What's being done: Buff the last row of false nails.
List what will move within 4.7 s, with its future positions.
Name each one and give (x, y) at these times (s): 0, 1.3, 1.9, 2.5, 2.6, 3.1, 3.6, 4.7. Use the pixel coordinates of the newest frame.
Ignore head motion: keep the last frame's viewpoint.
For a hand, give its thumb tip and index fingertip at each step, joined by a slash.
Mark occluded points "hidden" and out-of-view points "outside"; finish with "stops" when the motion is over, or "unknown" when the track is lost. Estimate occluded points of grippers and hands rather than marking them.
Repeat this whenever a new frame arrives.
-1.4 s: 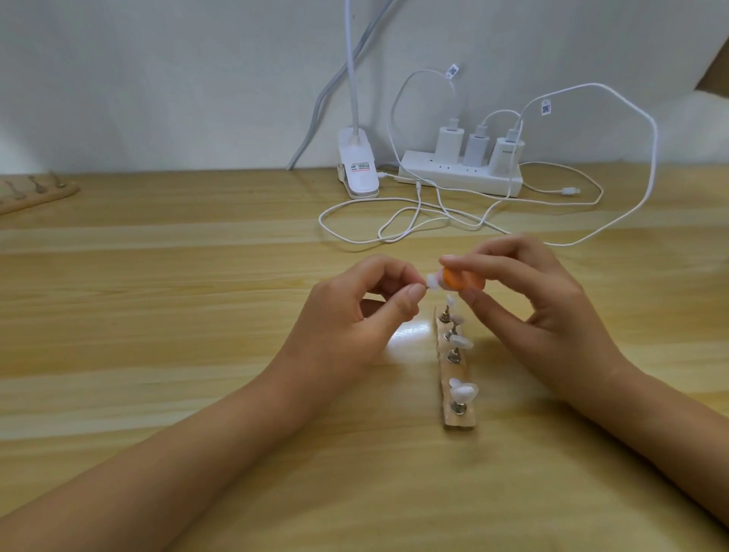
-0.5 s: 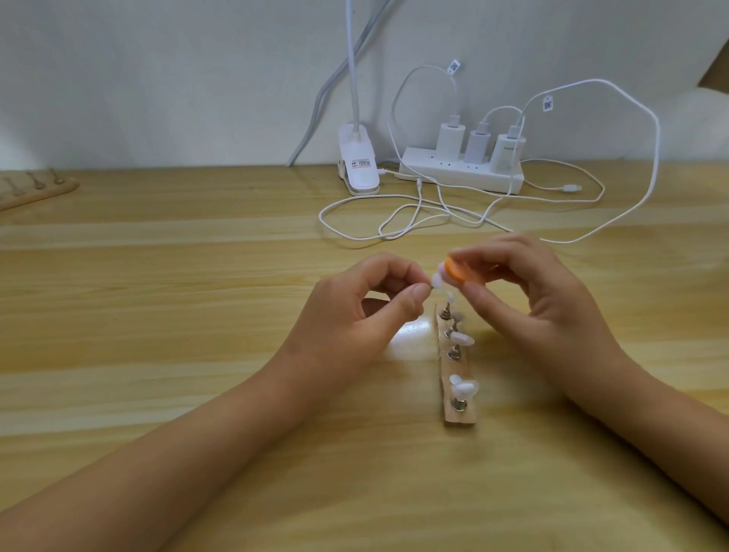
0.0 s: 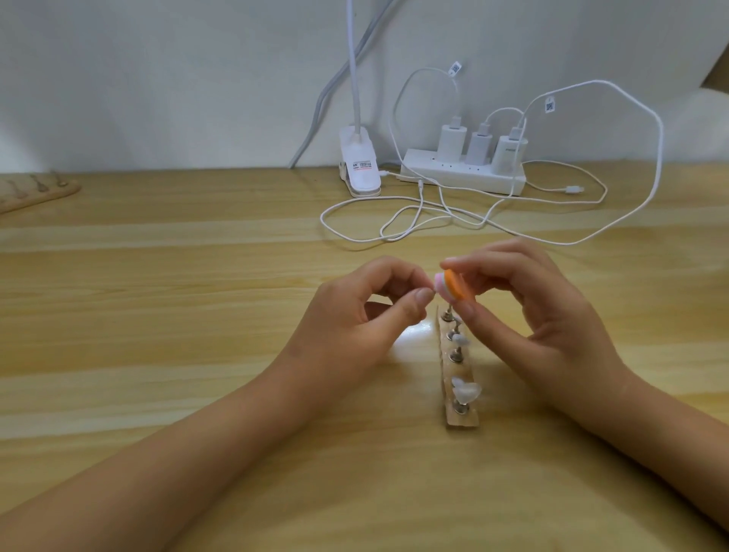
orange and pink nail buffer: (451, 286) (452, 295) (477, 276) (455, 285) (467, 277) (474, 264) (476, 261) (495, 244)
slim false nail on metal stand: (437, 289) hidden (447, 294) (441, 291) (440, 291) (438, 310) (476, 368) (460, 356)
wide false nail on metal stand: (465, 396) (465, 396) (465, 396) (465, 396) (465, 396) (465, 396) (465, 396) (471, 375)
left hand: (431, 296)/(437, 293) (433, 307)/(440, 303) (442, 305)/(446, 303) (438, 304)/(434, 301) (436, 303)/(434, 300) (436, 321)/(438, 314) (462, 374)/(459, 367) (483, 395)/(458, 382)
right hand: (451, 300)/(445, 263) (453, 303)/(434, 273) (474, 289)/(477, 254) (465, 294)/(463, 259) (473, 290)/(474, 253) (484, 276)/(479, 246) (491, 267)/(480, 242) (511, 250)/(500, 226)

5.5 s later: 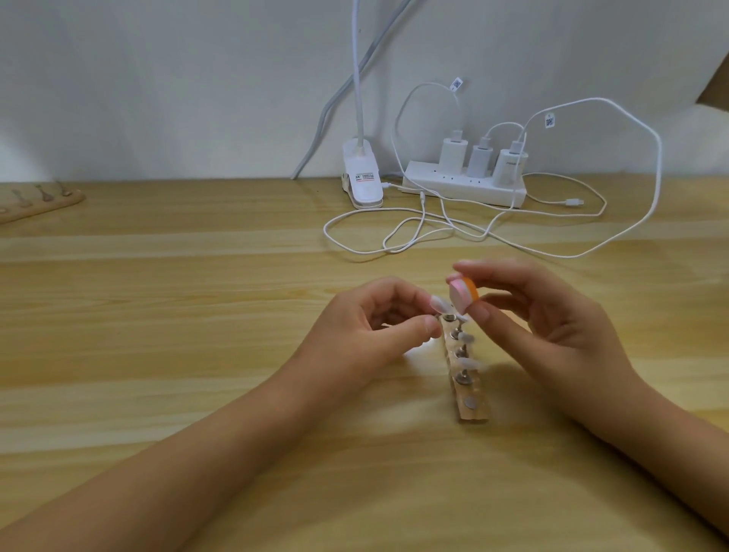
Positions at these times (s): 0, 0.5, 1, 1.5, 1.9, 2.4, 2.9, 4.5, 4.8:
orange and pink nail buffer: (462, 293) (451, 303) (461, 307) (464, 296) (466, 300) (462, 300) (479, 304) hidden hidden
wide false nail on metal stand: (440, 307) (442, 308) (444, 309) (446, 310) (448, 310) (444, 304) (456, 313) hidden hidden
left hand: (438, 324)/(443, 312) (447, 331)/(449, 331) (450, 331)/(452, 330) (445, 328)/(443, 317) (443, 323)/(434, 325) (441, 321)/(440, 314) (457, 335)/(454, 327) unknown
right hand: (473, 303)/(459, 267) (461, 311)/(444, 280) (472, 307)/(452, 278) (466, 309)/(468, 268) (468, 312)/(465, 271) (463, 314)/(461, 269) (493, 280)/(494, 278) unknown

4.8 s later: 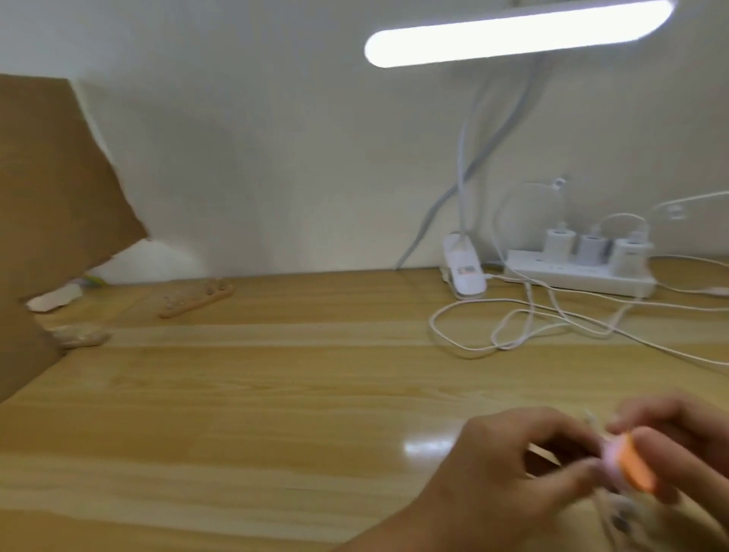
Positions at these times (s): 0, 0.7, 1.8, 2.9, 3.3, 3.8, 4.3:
orange and pink nail buffer: hidden (637, 440) (654, 436) (645, 447) (637, 428) (633, 395) (613, 430)
wide false nail on metal stand: hidden (633, 467) (620, 459) (610, 452) (610, 449) (602, 440) (592, 435)

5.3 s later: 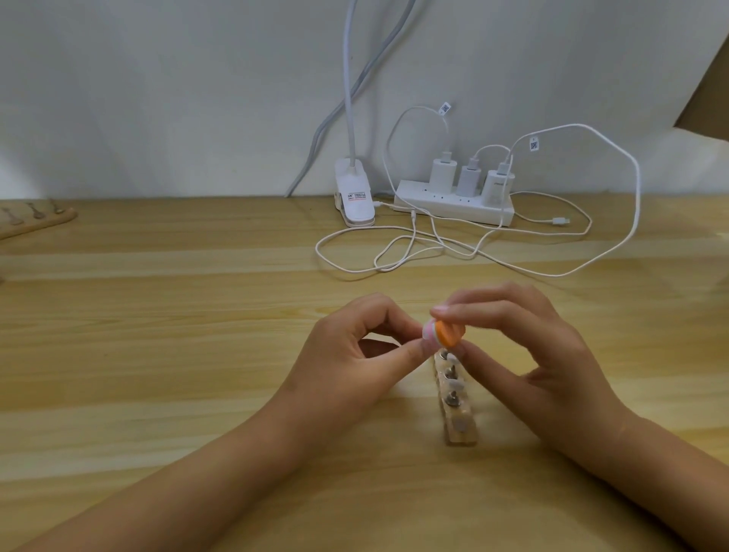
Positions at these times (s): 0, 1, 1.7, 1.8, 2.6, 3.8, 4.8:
orange and pink nail buffer: (444, 332) (435, 345) (473, 306) (468, 309) (450, 319) (448, 327) (440, 333)
wide false nail on metal stand: (427, 340) hidden (436, 325) (440, 328) (437, 333) hidden hidden
left hand: (442, 342)/(426, 349) (444, 345)/(422, 353) (437, 336)/(439, 328) (437, 338)/(441, 331) (435, 337)/(438, 339) stops
right hand: (449, 339)/(440, 309) (440, 347)/(429, 315) (479, 317)/(462, 283) (474, 322)/(456, 287) (454, 327)/(438, 296) (451, 331)/(437, 303) (457, 330)/(431, 307)

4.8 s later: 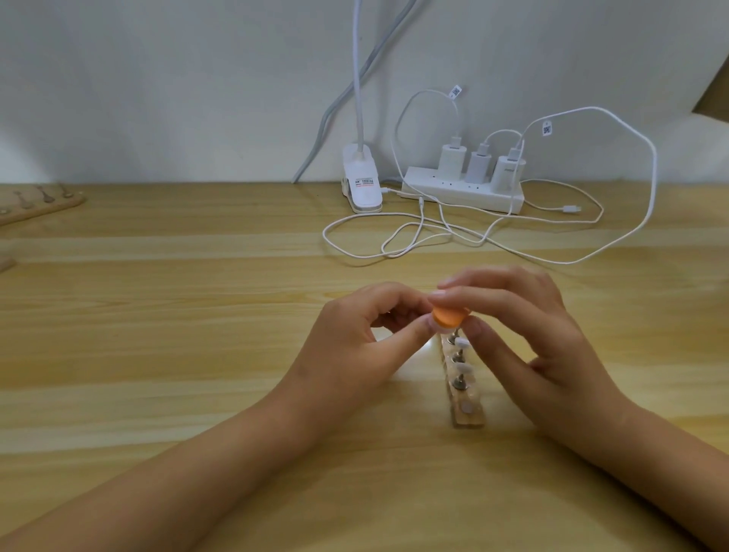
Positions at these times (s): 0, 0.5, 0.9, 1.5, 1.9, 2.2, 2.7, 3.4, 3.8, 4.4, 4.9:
orange and pink nail buffer: (449, 316) (457, 308) (448, 323) (464, 293) (453, 308) (464, 296) (461, 307) (468, 301) (461, 309) (462, 309) (468, 295)
left hand: (443, 322)/(444, 318) (453, 325)/(449, 324) (448, 320)/(442, 320) (443, 319)/(435, 327) (443, 320)/(433, 330) (446, 318)/(434, 326) (449, 322)/(441, 326) (442, 331)/(444, 326) (445, 330)/(446, 328) (444, 320)/(445, 321) (440, 323)/(442, 318)
right hand: (466, 314)/(440, 291) (464, 316)/(450, 283) (455, 319)/(442, 289) (460, 310)/(453, 278) (455, 318)/(445, 289) (458, 312)/(455, 282) (459, 315)/(454, 284) (473, 315)/(446, 289) (467, 318)/(443, 292) (467, 320)/(449, 283) (463, 312)/(451, 282)

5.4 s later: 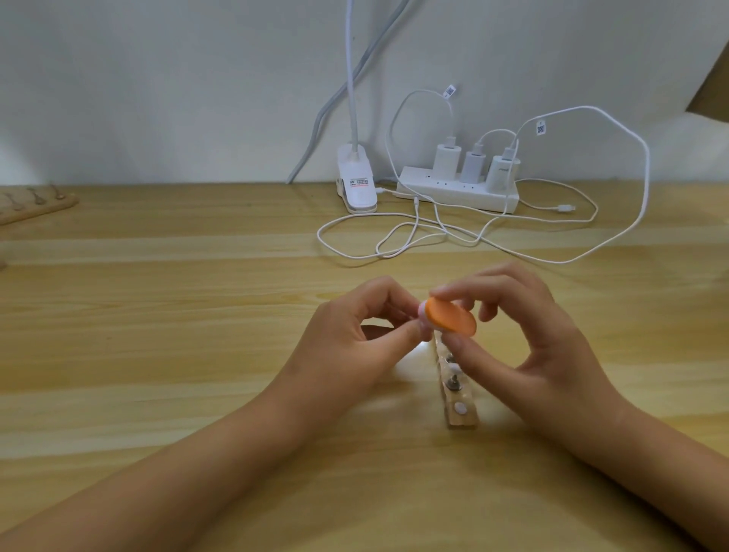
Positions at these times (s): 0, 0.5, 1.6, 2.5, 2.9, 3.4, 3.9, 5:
orange and pink nail buffer: (448, 316) (449, 307) (465, 286) (463, 309) (454, 321) (462, 317) (484, 283) (456, 304)
wide false nail on metal stand: (434, 312) (430, 311) (434, 312) hidden hidden (450, 336) (450, 327) (437, 314)
left hand: (435, 325)/(429, 324) (436, 322)/(430, 326) (435, 326)/(436, 326) (431, 331)/(434, 331) (434, 335)/(436, 330) (438, 331)/(441, 328) (436, 335)/(441, 334) (437, 322)/(439, 319)
right hand: (447, 329)/(437, 294) (443, 324)/(446, 296) (465, 305)/(455, 281) (461, 315)/(455, 261) (458, 335)/(431, 285) (464, 326)/(434, 284) (479, 297)/(462, 254) (459, 322)/(438, 285)

